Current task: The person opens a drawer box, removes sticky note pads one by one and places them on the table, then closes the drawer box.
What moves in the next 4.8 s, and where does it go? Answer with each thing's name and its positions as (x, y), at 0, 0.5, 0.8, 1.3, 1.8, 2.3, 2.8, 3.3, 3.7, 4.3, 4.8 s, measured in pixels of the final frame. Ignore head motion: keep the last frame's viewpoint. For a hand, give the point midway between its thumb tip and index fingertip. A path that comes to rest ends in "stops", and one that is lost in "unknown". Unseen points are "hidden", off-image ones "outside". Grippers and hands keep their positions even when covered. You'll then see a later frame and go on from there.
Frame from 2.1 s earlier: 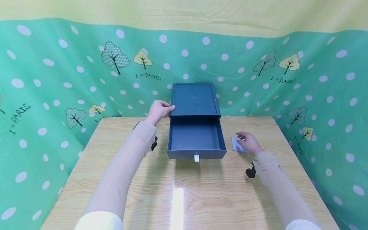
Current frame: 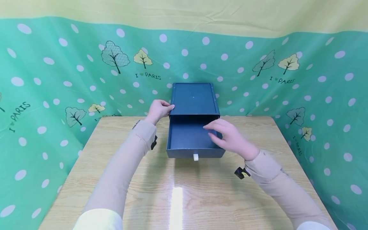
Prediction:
dark blue drawer with white pull tab: (195, 140) (195, 140) (195, 140) (196, 140) (196, 140) (196, 140) (197, 136) (196, 134) (196, 132) (195, 129) (195, 128)
right hand: (205, 132) (194, 150) (192, 159) (192, 158) (194, 158) (194, 157) (195, 153) (194, 150) (193, 148) (193, 143) (193, 140)

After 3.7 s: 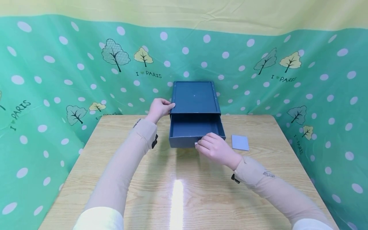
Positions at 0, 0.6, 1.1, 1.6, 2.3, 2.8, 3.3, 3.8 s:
dark blue drawer with white pull tab: (197, 130) (196, 128) (196, 127) (196, 126) (195, 124) (195, 123) stops
right hand: (194, 146) (194, 142) (194, 139) (194, 137) (193, 132) (193, 129) (193, 127) (193, 125)

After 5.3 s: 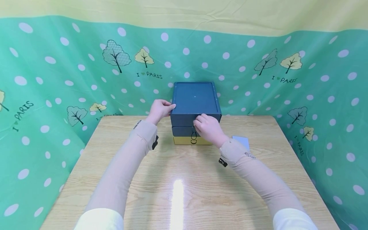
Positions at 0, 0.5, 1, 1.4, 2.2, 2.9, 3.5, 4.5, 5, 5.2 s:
right hand: (194, 124) (194, 124) (193, 126) (194, 131) (195, 139) stops

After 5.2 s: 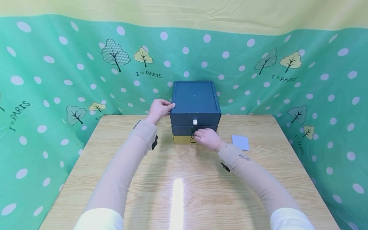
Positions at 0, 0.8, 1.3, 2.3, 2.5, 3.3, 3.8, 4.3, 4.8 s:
dark blue drawer with black loop: (194, 131) (194, 132) (194, 133) (195, 135) (195, 136) (195, 137) (195, 138) (196, 140) (196, 143)
right hand: (193, 137) (194, 139) (194, 140) (195, 146) (195, 146) (195, 151) (195, 153) (194, 156) (195, 160)

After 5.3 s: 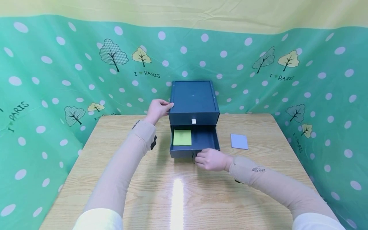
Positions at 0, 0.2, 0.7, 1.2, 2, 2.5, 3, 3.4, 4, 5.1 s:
right hand: (195, 161) (195, 162) (195, 163) (195, 165) (195, 168) (194, 169) (190, 169) (191, 157) (189, 141) (182, 142)

